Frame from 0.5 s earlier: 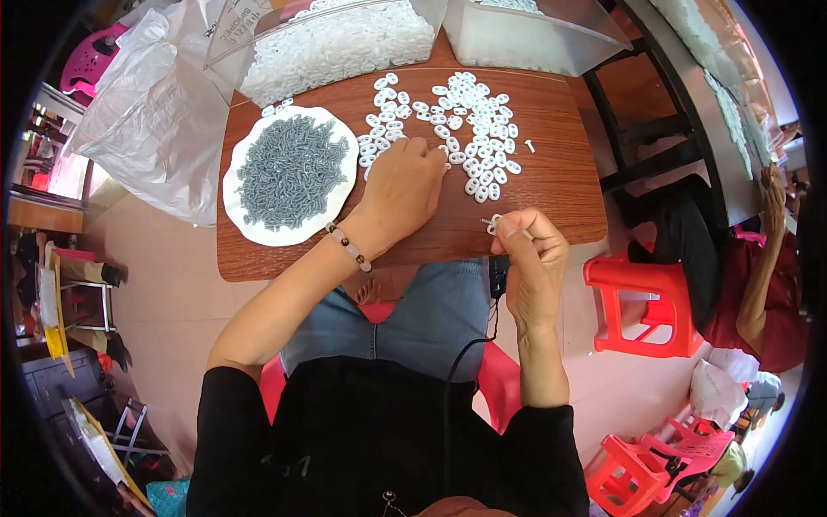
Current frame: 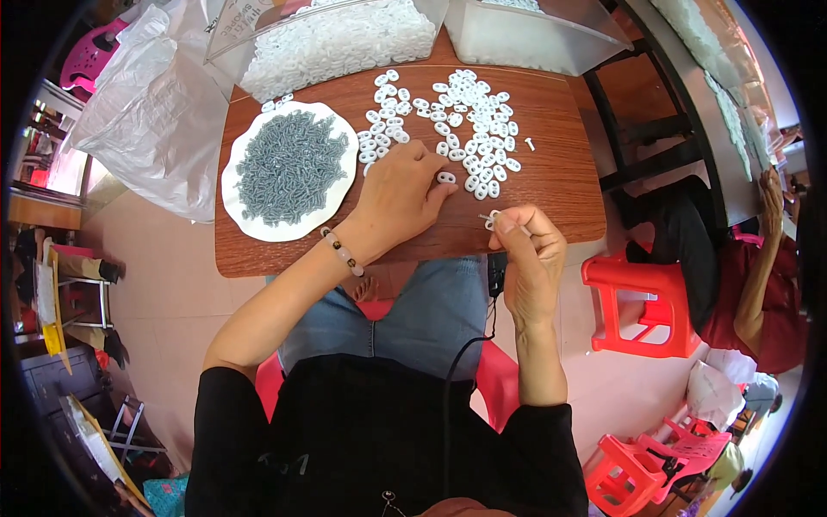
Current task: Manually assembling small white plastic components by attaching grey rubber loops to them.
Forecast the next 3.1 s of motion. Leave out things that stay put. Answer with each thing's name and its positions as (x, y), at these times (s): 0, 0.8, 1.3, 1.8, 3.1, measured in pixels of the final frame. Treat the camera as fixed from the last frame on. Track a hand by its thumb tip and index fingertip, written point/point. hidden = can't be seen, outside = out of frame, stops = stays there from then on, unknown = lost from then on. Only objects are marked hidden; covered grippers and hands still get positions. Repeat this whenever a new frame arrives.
white oval plastic piece with grey loop: (492, 221) (487, 220) (467, 224) (454, 236) (432, 260)
white oval plastic piece: (446, 177) (433, 165) (452, 228) (443, 247) (414, 254)
left hand: (449, 186)/(444, 168) (429, 161)/(430, 158) (441, 227)/(446, 220) (432, 249)/(441, 240) (402, 256)/(415, 250)
right hand: (504, 219)/(498, 226) (498, 219)/(491, 224) (483, 223)/(474, 227) (466, 230)/(459, 237) (439, 258)/(445, 266)

